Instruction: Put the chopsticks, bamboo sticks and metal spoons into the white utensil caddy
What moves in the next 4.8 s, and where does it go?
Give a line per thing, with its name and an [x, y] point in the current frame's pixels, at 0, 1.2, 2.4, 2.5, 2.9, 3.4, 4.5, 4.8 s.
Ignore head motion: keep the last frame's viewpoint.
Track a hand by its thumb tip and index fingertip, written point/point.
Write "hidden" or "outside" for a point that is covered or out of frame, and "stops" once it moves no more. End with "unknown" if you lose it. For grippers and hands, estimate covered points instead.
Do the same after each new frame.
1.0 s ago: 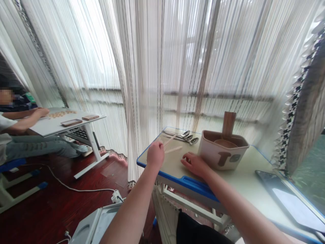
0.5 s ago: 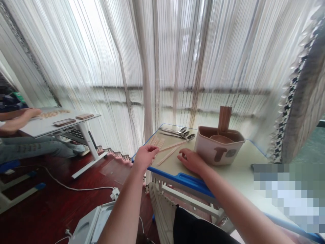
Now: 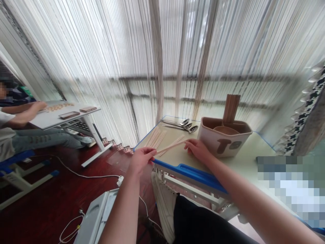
pale bamboo chopstick pair: [170, 146] [220, 104] [223, 114] [223, 114] [218, 119] stops
left hand: [158, 150]/[156, 151] [218, 115]/[216, 115] [219, 121]/[219, 121] [220, 120]/[220, 120] [218, 119]/[218, 118] [217, 118]/[215, 119] [180, 138]/[178, 137] [178, 140]/[176, 141]
right hand: [186, 142]/[185, 146] [241, 125]/[236, 121] [222, 127]/[219, 128] [222, 128]/[218, 129] [221, 128]/[218, 129] [221, 128]/[219, 130] [215, 139]/[219, 133] [204, 145]/[204, 140]

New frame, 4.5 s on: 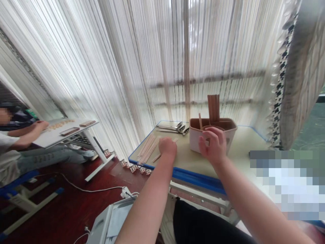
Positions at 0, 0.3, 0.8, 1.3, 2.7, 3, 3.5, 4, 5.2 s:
pale bamboo chopstick pair: [166, 150] [165, 150] [168, 144] [163, 128] [170, 132] [179, 129] [189, 115] [199, 117] [200, 121]
left hand: [172, 142]/[171, 142] [171, 144]/[170, 145] [173, 136]/[173, 136] [165, 134]/[161, 127] [166, 133]/[166, 134] [178, 130]/[176, 130] [190, 114]/[188, 115] [202, 121]/[198, 117] [200, 121]/[202, 120]
right hand: [200, 140]/[201, 133] [191, 147]/[190, 142] [194, 143]/[192, 142] [192, 144]/[190, 145] [193, 135]/[192, 132] [204, 128]/[204, 123] [203, 129]/[203, 131] [204, 129]/[203, 130] [207, 129]/[204, 129]

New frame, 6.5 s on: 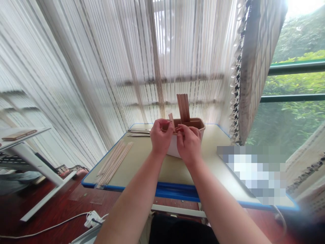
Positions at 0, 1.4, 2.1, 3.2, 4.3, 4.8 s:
pale bamboo chopstick pair: hidden [131, 161] [138, 158] [138, 145] [167, 114] [172, 123]
left hand: [172, 123]/[168, 122] [136, 157]/[138, 154] [137, 157]/[140, 155] [134, 147]/[136, 144] [172, 112]/[173, 111] [174, 116]/[170, 108]
right hand: [181, 133]/[178, 127] [154, 158]/[155, 163] [156, 157]/[154, 156] [153, 159]/[151, 162] [183, 130]/[180, 129] [179, 131]/[178, 133]

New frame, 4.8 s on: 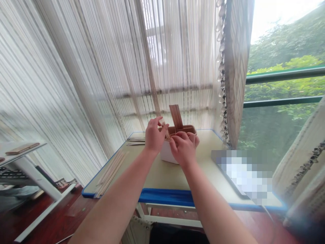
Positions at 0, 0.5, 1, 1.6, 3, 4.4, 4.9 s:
pale bamboo chopstick pair: hidden hidden hidden hidden [138, 158] [152, 143] [177, 126]
left hand: [167, 125]/[163, 117] [166, 123]/[160, 119] [153, 138]/[147, 134] [132, 163]/[132, 159] [133, 164]/[135, 161] [144, 150]/[147, 144] [170, 135]/[167, 127]
right hand: [172, 138]/[171, 140] [172, 141]/[170, 138] [171, 143]/[169, 139] [152, 172]/[150, 172] [149, 168]/[148, 171] [161, 150]/[157, 145] [176, 136]/[175, 136]

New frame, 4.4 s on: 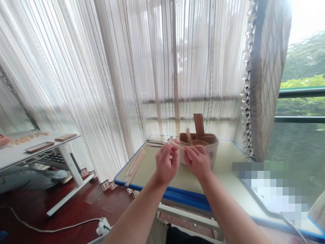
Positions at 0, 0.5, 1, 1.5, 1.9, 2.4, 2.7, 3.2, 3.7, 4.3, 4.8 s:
pale bamboo chopstick pair: [180, 146] [203, 133] [185, 132] [184, 134] [185, 137] [187, 136] stops
left hand: [176, 150]/[179, 145] [198, 140]/[196, 133] [190, 137]/[187, 132] [189, 137]/[187, 129] [189, 137]/[183, 127] [188, 137]/[186, 138] [191, 138]/[191, 136] [192, 138]/[189, 136] [193, 138]/[191, 135] [192, 138]/[189, 136] [192, 137]/[191, 139]
right hand: [186, 154]/[182, 148] [200, 143]/[199, 142] [195, 145]/[194, 146] [195, 146]/[194, 146] [195, 146]/[194, 146] [195, 146]/[195, 146] [197, 144]/[196, 144] [199, 144]/[198, 143] [200, 143]/[205, 132] [199, 143]/[201, 134] [200, 143]/[200, 135]

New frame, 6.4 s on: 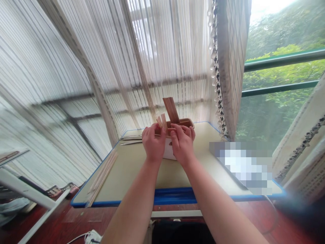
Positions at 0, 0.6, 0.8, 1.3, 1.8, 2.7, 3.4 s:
left hand: [162, 128]/[160, 125] [159, 127]/[159, 121] [159, 127]/[159, 122] [158, 130]/[158, 123] [157, 132]/[157, 125] [167, 129]/[168, 129] [162, 127]/[163, 127]
right hand: [173, 132]/[170, 125] [172, 132]/[170, 126] [172, 132]/[170, 125] [172, 132]/[170, 125] [176, 131]/[172, 127] [169, 134]/[165, 132] [174, 135]/[171, 127]

